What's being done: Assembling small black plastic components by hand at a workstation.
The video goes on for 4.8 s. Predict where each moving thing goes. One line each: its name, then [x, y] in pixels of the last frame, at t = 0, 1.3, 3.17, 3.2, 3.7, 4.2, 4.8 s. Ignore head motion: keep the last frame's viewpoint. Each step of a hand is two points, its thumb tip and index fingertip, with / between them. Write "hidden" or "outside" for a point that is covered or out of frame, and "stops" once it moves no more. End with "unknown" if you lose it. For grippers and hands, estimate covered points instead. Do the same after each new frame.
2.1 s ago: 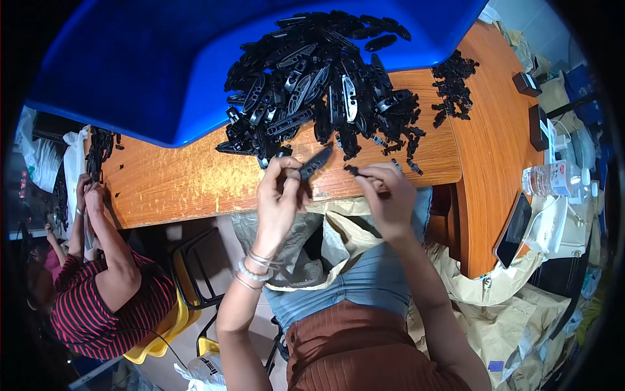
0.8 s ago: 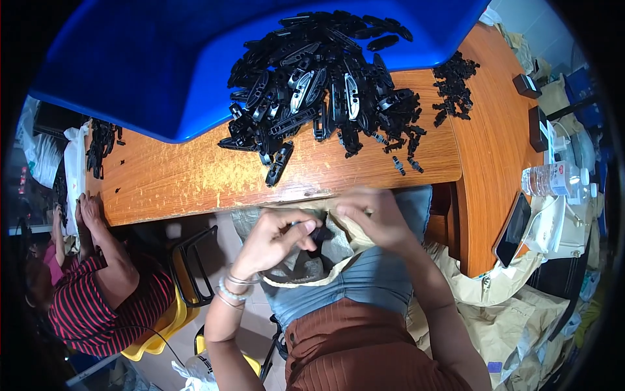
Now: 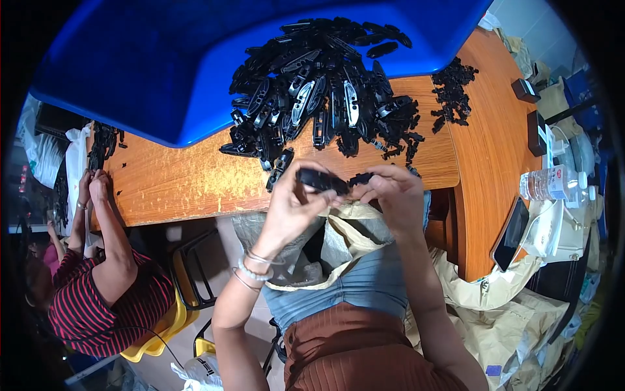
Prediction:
black oval plastic housing: [322, 182] [329, 222] hidden hidden hidden hidden hidden
black oval plastic housing: [279, 168] [279, 168] [325, 218] [326, 219] hidden hidden hidden
black oval plastic housing: [265, 153] [265, 153] [265, 153] [265, 153] [265, 153] [256, 169] [340, 203]
small black plastic insert: [413, 170] [413, 170] [413, 170] [413, 170] [411, 172] [397, 168] [352, 200]
left hand: [331, 193]/[320, 168] [327, 231]/[331, 220] [331, 224]/[331, 210] [330, 224]/[331, 210] [306, 229]/[301, 227] [256, 180]/[245, 182] [338, 227]/[326, 214]
right hand: [369, 179]/[362, 168] [348, 231]/[345, 215] [353, 217]/[347, 207] [350, 222]/[344, 209] [404, 182]/[407, 177] [400, 169]/[398, 161] [363, 203]/[357, 195]

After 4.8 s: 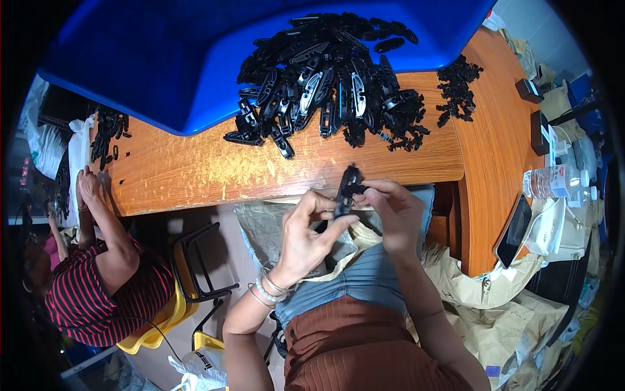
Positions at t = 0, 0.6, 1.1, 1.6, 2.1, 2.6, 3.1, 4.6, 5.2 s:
black oval plastic housing: [347, 191] [345, 212] [333, 207] hidden hidden hidden hidden hidden hidden
small black plastic insert: [358, 189] [354, 207] hidden hidden hidden hidden hidden hidden hidden
black oval plastic housing: [281, 143] [281, 143] [281, 143] [281, 143] [273, 144] [330, 174] [333, 199] [313, 215] hidden
small black plastic insert: hidden hidden hidden hidden [378, 133] [357, 171] [343, 195] hidden hidden
black oval plastic housing: hidden hidden hidden hidden hidden [263, 127] [263, 127] [263, 127] [246, 133]
left hand: [344, 216]/[333, 203] [344, 223]/[342, 204] [337, 215]/[329, 202] [315, 233]/[316, 230] [285, 152]/[267, 160] [325, 196]/[316, 187] [342, 210]/[336, 190] [317, 222]/[321, 210] [243, 155]/[241, 142]
right hand: [369, 192]/[363, 184] [365, 206]/[360, 200] [353, 218]/[350, 203] [373, 179]/[371, 173] [382, 136]/[381, 129] [368, 173]/[361, 163] [360, 196]/[356, 188] [338, 221]/[333, 205] [352, 140]/[351, 133]

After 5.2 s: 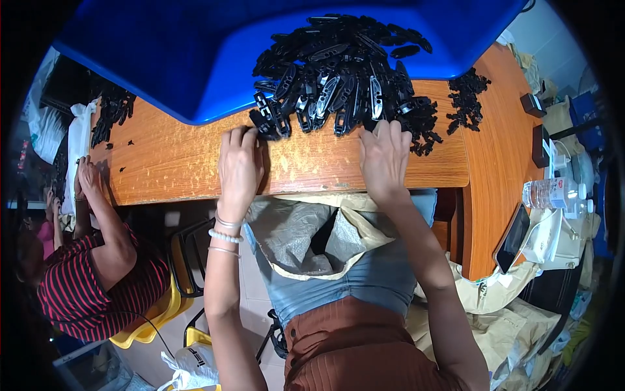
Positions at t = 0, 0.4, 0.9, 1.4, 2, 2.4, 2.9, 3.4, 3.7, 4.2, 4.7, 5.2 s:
black oval plastic housing: [262, 125] [297, 167] [344, 188] [332, 204] hidden hidden hidden hidden hidden hidden hidden hidden
small black plastic insert: hidden [362, 164] [356, 183] [343, 201] hidden hidden hidden hidden hidden hidden hidden hidden
black oval plastic housing: [264, 128] [264, 128] [264, 128] [264, 128] [264, 128] [271, 133] [339, 184] [347, 209] [345, 206] hidden hidden hidden
small black plastic insert: hidden [409, 149] [409, 149] [409, 149] [409, 149] [396, 154] [377, 181] [356, 206] [357, 201] hidden hidden hidden
black oval plastic housing: hidden hidden hidden hidden hidden hidden [343, 117] [343, 117] [343, 117] [343, 117] [343, 111] [341, 152]
left hand: [255, 148]/[255, 135] [289, 178]/[281, 168] [341, 208]/[334, 190] [337, 211]/[329, 194] [323, 243]/[328, 234] [260, 141]/[260, 122] [346, 205]/[334, 179] [351, 216]/[349, 193] [348, 211]/[346, 196] [327, 244]/[329, 238] [344, 134]/[338, 124] [336, 175]/[331, 164]
right hand: [366, 141]/[365, 134] [368, 155]/[364, 149] [363, 186]/[357, 177] [358, 202]/[356, 194] [379, 187]/[377, 179] [404, 154]/[403, 149] [384, 190]/[388, 183] [369, 208]/[365, 200] [367, 206]/[367, 194] [383, 192]/[377, 188] [404, 158]/[405, 148] [396, 156]/[397, 150]

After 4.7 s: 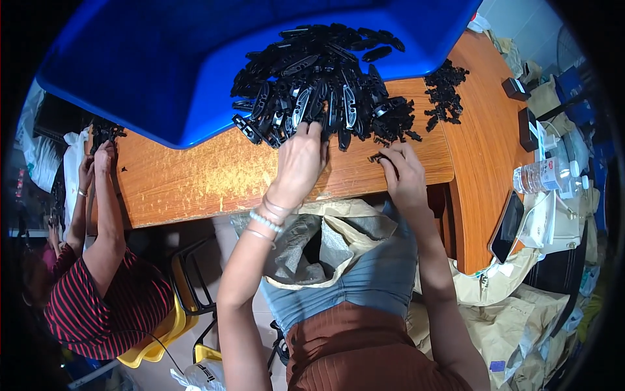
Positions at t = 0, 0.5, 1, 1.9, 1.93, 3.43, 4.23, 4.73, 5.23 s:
black oval plastic housing: [318, 122] [319, 163] [323, 180] [325, 194] [325, 193] hidden hidden hidden hidden
small black plastic insert: [377, 157] [369, 155] [360, 152] hidden hidden hidden hidden hidden hidden
black oval plastic housing: hidden hidden hidden hidden hidden [334, 187] [324, 191] [313, 201] [312, 203]
small black plastic insert: hidden hidden hidden [375, 156] [375, 156] [347, 183] hidden hidden hidden
black oval plastic housing: hidden hidden hidden hidden hidden [304, 201] [290, 200] [282, 213] [288, 218]
left hand: [323, 144]/[316, 135] [319, 185]/[312, 175] [326, 187]/[324, 171] [330, 203]/[330, 188] [330, 203]/[331, 189] [333, 195]/[332, 182] [326, 197]/[322, 186] [314, 206]/[309, 198] [315, 207]/[307, 198]
right hand: [385, 161]/[384, 150] [377, 159]/[377, 154] [372, 160]/[372, 153] [348, 199]/[341, 190] [348, 201]/[341, 189] [358, 185]/[354, 176] [342, 198]/[340, 181] [327, 207]/[324, 189] [327, 206]/[320, 192]

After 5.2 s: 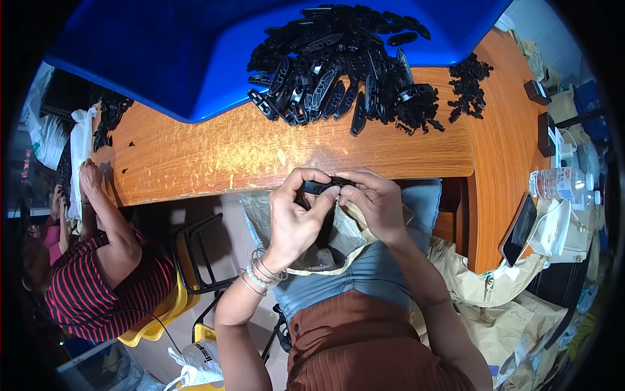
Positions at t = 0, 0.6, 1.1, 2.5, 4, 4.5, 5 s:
brown paper sack with woven lining: [327, 239] [337, 239] [327, 233] [337, 231] stops
black oval plastic housing: [302, 200] hidden hidden [346, 171] hidden hidden hidden
black oval plastic housing: [358, 115] [358, 115] [358, 115] [358, 115] [357, 158] [354, 184] [349, 184]
small black plastic insert: hidden hidden hidden hidden [396, 143] [362, 180] hidden
left hand: [331, 191]/[323, 180] [342, 209]/[331, 213] [277, 213]/[284, 198] [346, 179]/[344, 161] [345, 164]/[343, 152] [359, 195]/[356, 173] [350, 195]/[351, 180]
right hand: [343, 190]/[336, 175] [378, 274]/[371, 272] [370, 288]/[362, 281] [370, 173]/[364, 167] [405, 150]/[402, 136] [376, 181]/[373, 174] [370, 193]/[369, 173]

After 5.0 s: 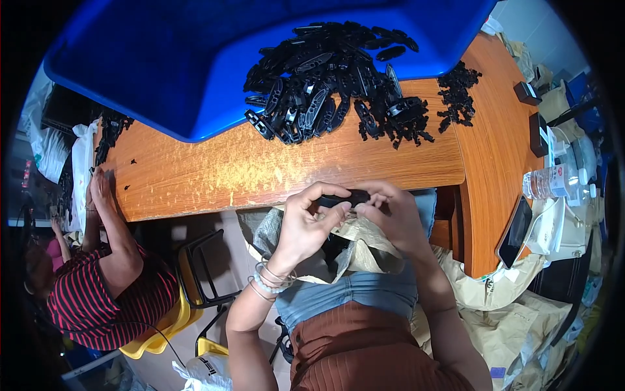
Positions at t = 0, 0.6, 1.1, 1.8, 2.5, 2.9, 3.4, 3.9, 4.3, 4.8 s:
black oval plastic housing: [367, 119] [364, 117] [355, 129] [348, 183] hidden hidden hidden hidden hidden hidden
small black plastic insert: hidden [391, 135] [396, 141] [364, 181] hidden hidden hidden hidden hidden hidden
black oval plastic housing: hidden hidden hidden [341, 113] [341, 113] [342, 112] [351, 149] [347, 189] [354, 185] hidden
small black plastic insert: hidden hidden hidden [365, 140] [365, 140] [370, 148] [376, 159] [360, 186] hidden hidden
left hand: [345, 209]/[345, 194] [353, 120]/[359, 109] [360, 152]/[341, 143] [358, 194]/[355, 179] [311, 251]/[314, 246] [339, 152]/[340, 143] [349, 159]/[343, 152] [354, 198]/[354, 179] [355, 191]/[355, 179] [320, 120]/[307, 125]
right hand: [364, 205]/[362, 187] [391, 133]/[394, 131] [402, 150]/[399, 140] [377, 182]/[376, 175] [372, 173]/[367, 168] [363, 133]/[363, 127] [388, 162]/[383, 151] [372, 187]/[371, 181] [369, 191]/[366, 179] [382, 134]/[385, 130]

